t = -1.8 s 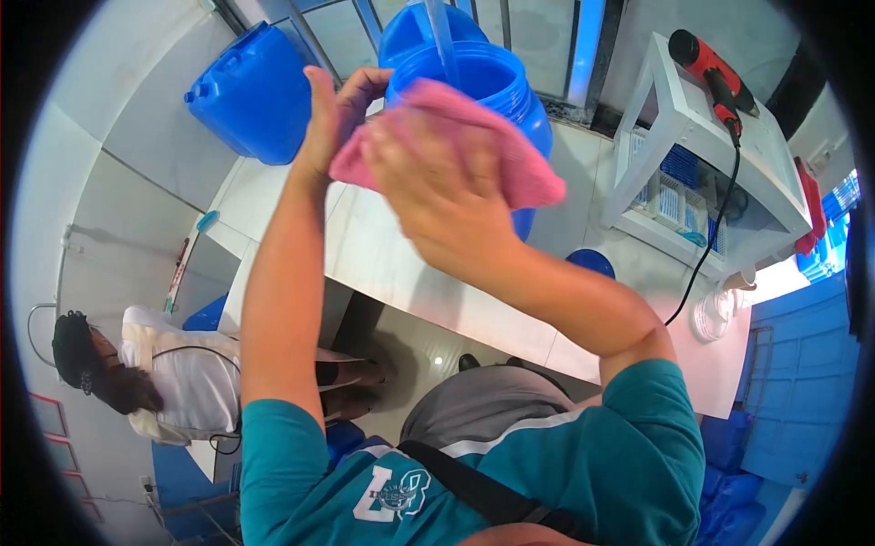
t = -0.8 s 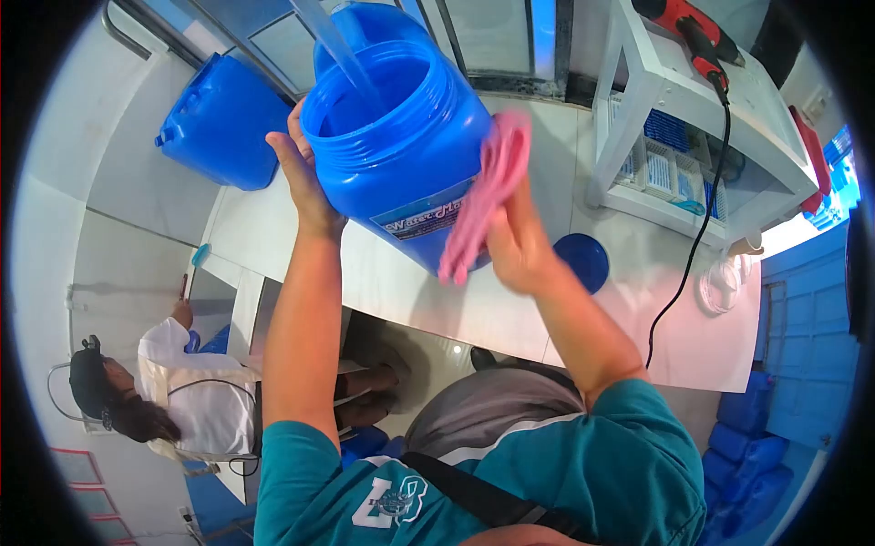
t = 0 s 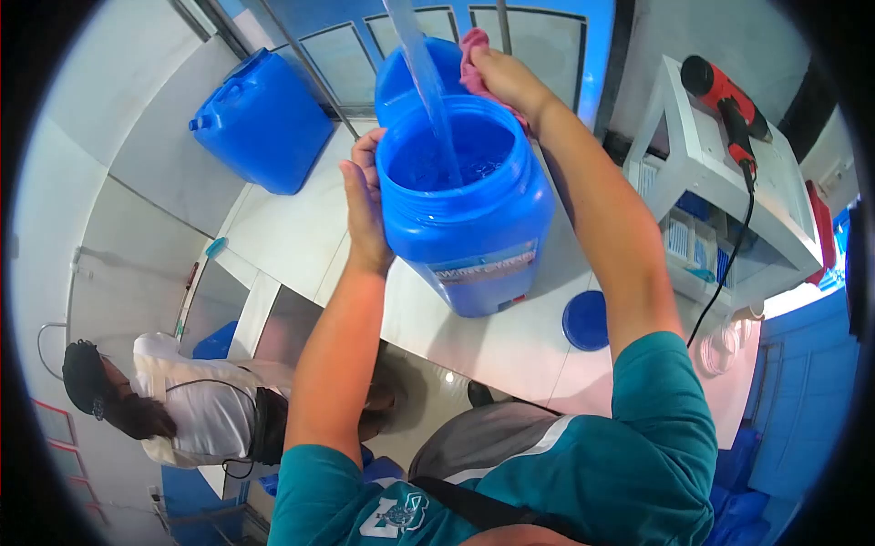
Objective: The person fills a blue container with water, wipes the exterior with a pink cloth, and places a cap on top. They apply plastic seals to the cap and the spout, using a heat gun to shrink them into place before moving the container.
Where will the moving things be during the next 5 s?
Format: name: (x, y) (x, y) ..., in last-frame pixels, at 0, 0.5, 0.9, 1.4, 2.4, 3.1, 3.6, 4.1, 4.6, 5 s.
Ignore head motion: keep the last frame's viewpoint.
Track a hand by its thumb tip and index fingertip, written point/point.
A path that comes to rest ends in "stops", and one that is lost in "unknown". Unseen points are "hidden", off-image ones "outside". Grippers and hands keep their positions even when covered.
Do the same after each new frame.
pink cloth: (479, 71) (431, 56) (550, 253) (397, 225) (375, 100) (387, 142) (417, 271) (478, 304) (555, 347) (510, 284)
left hand: (333, 159)/(387, 131) (335, 158)/(392, 129) (336, 158)/(390, 129) (287, 342)/(310, 235) (372, 94)/(379, 68) (413, 111)/(430, 99) (474, 323)/(443, 263) (709, 510)/(756, 446) (594, 411)/(580, 296) (395, 351)/(364, 247)
right hand: (463, 48)/(451, 55) (440, 46)/(423, 43) (548, 240)/(531, 207) (351, 278)/(316, 249) (510, 244)/(556, 181) (513, 248)/(564, 186) (508, 246)/(556, 187) (555, 363)/(586, 313) (533, 414)/(524, 372) (448, 325)/(500, 263)

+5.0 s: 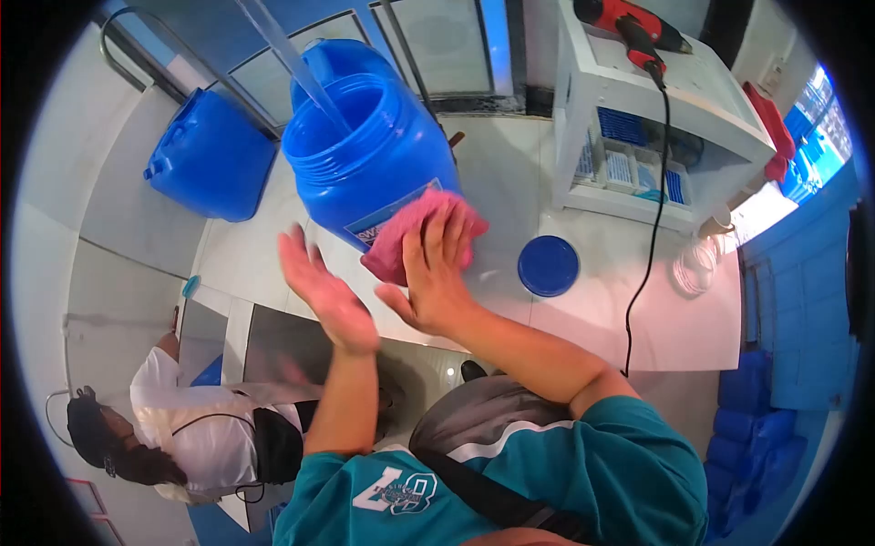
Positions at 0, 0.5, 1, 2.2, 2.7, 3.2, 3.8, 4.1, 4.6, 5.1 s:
pink cloth: (424, 235) (483, 210) (381, 63) (468, 192) (410, 197) (433, 273) (480, 194) (435, 104) (324, 59) (416, 159)
left hand: (318, 305)/(286, 233) (335, 227)/(292, 164) (327, 230)/(290, 165) (326, 237)/(302, 176) (294, 238)/(301, 175) (246, 285)/(288, 249) (257, 121)/(309, 106) (254, 129)/(307, 112) (262, 133)/(310, 116) (270, 137)/(305, 123)
right hand: (380, 287)/(407, 217) (448, 156)/(437, 164) (365, 55)/(361, 46) (455, 139)/(423, 157) (369, 226)/(374, 155) (420, 291)/(403, 269) (446, 148)/(441, 132) (389, 76)/(378, 93) (299, 56)/(294, 64) (431, 147)/(410, 117)

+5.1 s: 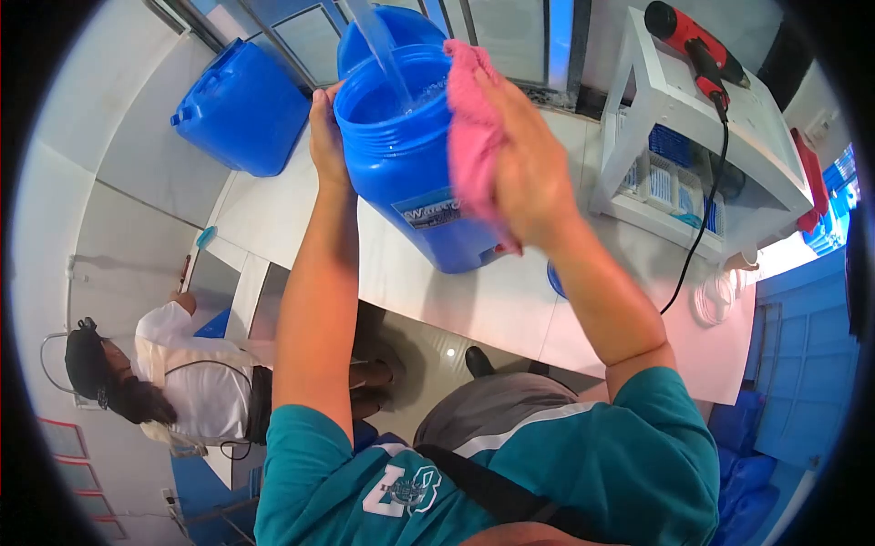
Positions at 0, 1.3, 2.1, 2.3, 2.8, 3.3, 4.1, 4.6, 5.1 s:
pink cloth: (473, 139) (364, 198) (361, 193) (345, 125) (411, 244) (401, 234) (376, 202) (472, 314) (762, 299)
orange valve lever: (511, 123) (511, 123) hidden hidden hidden (514, 128) (511, 131) (519, 144) (520, 144)
left hand: (314, 93)/(354, 83) (324, 194)/(334, 136) (331, 183)/(344, 137) (328, 115)/(356, 94) (376, 226)/(396, 198) (352, 175)/(382, 157) (340, 152)/(370, 133) (445, 294)/(467, 276) (705, 247)/(691, 185)
right hand: (491, 129)/(472, 94) (559, 139)/(550, 119) (499, 133)/(500, 118) (494, 131)/(494, 117) (502, 129)/(502, 121) (522, 137)/(518, 122) (514, 153)/(511, 128) (527, 175)/(528, 156) (751, 295)/(754, 256)

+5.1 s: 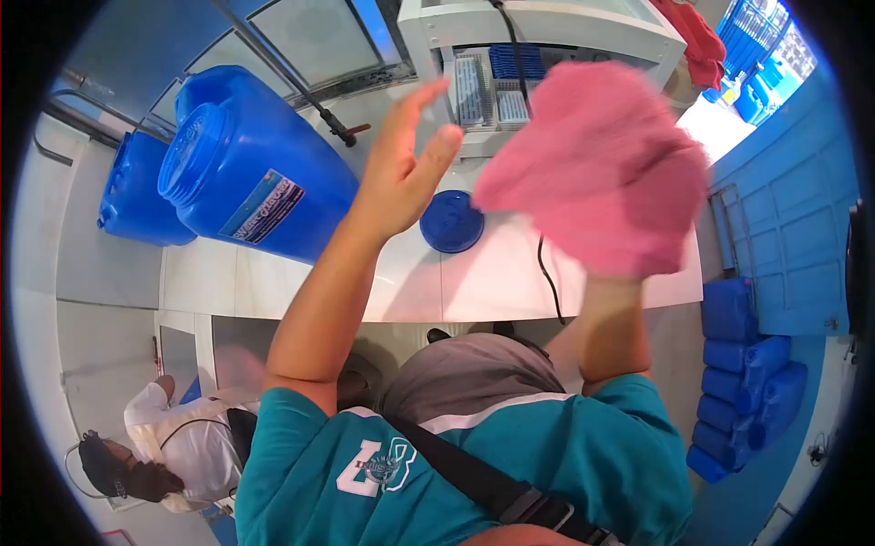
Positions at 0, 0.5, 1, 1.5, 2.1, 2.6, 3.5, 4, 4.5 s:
pink cloth: (602, 164) (619, 13) stops
round blue cap: (453, 222) (464, 232) (298, 335) (275, 340) (213, 327) (206, 293) (172, 211) (145, 194) (201, 158)
printed clear plastic seal band: hidden hidden hidden hidden (338, 193) (363, 216) (383, 289) (397, 287) (391, 254)
left hand: (471, 141)/(451, 89) (472, 262)/(447, 203) (309, 356)/(269, 301) (282, 368)/(242, 312) (218, 370)/(174, 291) (207, 322)/(179, 246) (130, 219)/(168, 172) (117, 219)/(121, 139) (200, 155)/(198, 111)
right hand: (542, 162)/(512, 114) (550, 18)/outside (472, 90)/(470, 86) (497, 54)/(505, 49) (334, 158)/(331, 160) (350, 173)/(349, 179) (349, 247)/(350, 236) (376, 259)/(381, 275) (406, 224)/(407, 211)

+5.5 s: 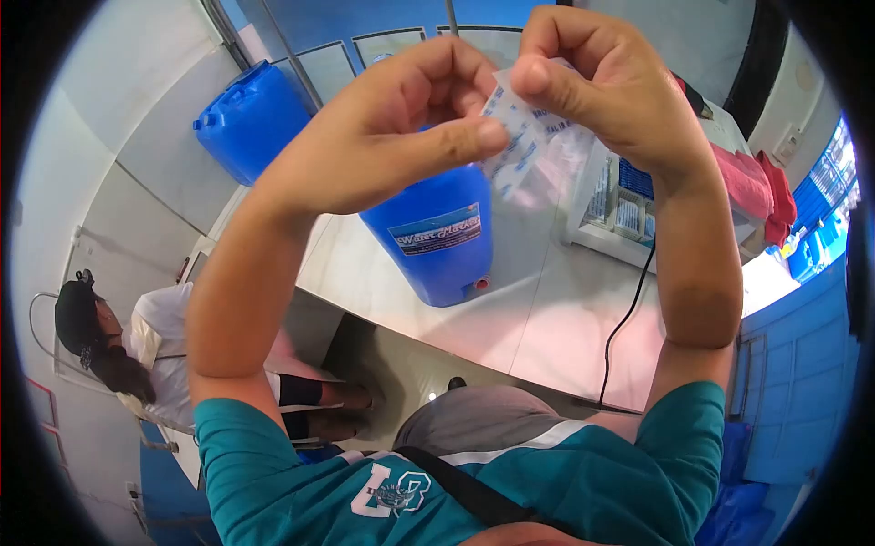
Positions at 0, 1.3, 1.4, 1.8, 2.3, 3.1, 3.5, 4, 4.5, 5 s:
printed clear plastic seal band: (526, 130) (371, 50) (373, 59) (394, 119) (406, 136) (421, 148) stops
red and black heat gun: (688, 96) (688, 96) (688, 96) (688, 96) (688, 96) (660, 82) (737, 54) (723, 187) (709, 221) (651, 241)
left hand: (495, 132)/(502, 80) (345, 45)/(355, 28) (342, 60)/(350, 42) (332, 133)/(339, 126) (336, 182)/(356, 135) (420, 176)/(455, 84) (395, 166)/(446, 56) (405, 179)/(454, 86) (403, 166)/(461, 84) (406, 166)/(455, 93)
right hand: (514, 81)/(531, 88) (398, 29)/(406, 24) (409, 18)/(418, 12) (433, 81)/(448, 97) (467, 149)/(464, 112) (633, 75)/(642, 97) (723, 83)/(708, 68) (739, 284)/(713, 217) (705, 319)/(697, 253) (662, 327)/(648, 286)

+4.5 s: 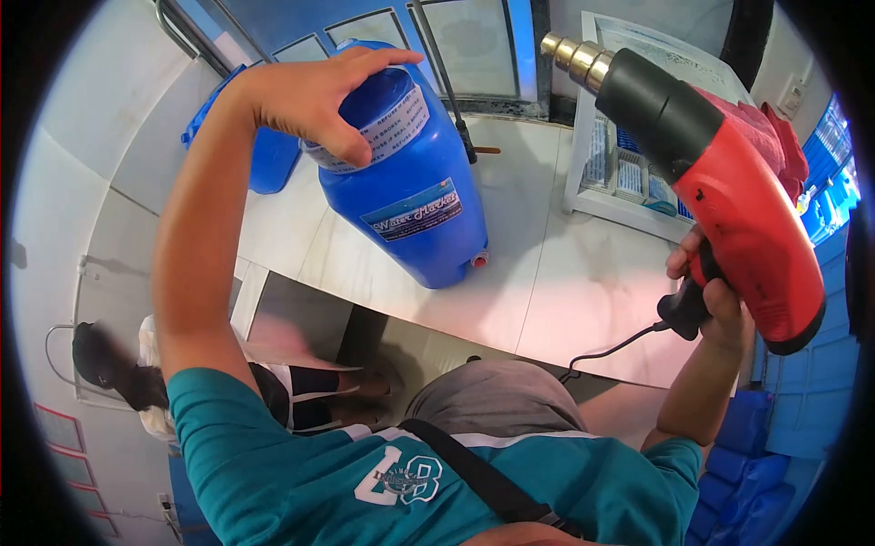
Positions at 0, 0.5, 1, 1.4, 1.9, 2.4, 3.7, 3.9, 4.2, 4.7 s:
printed clear plastic seal band: (380, 126) (381, 125) (377, 125) (368, 127) (353, 134) stops
red and black heat gun: (714, 177) (648, 203) (608, 237) (618, 206) (587, 220) (604, 230) (537, 254) (600, 256) (546, 263) (642, 251)
left hand: (354, 151)/(412, 56) (354, 152)/(407, 66) (355, 153)/(406, 64) (354, 150)/(390, 54) (368, 71)/(376, 36) (331, 76)/(333, 55) (283, 83)/(306, 56) (292, 81)/(314, 61) (307, 66)/(318, 56) (360, 118)/(406, 89)
right hand: (713, 295)/(702, 215) (663, 304)/(646, 257) (608, 312)/(604, 280) (617, 306)/(606, 256) (599, 315)/(590, 267) (593, 317)/(592, 284) (568, 352)/(588, 294) (584, 331)/(598, 281) (604, 326)/(607, 280) (657, 320)/(636, 293)

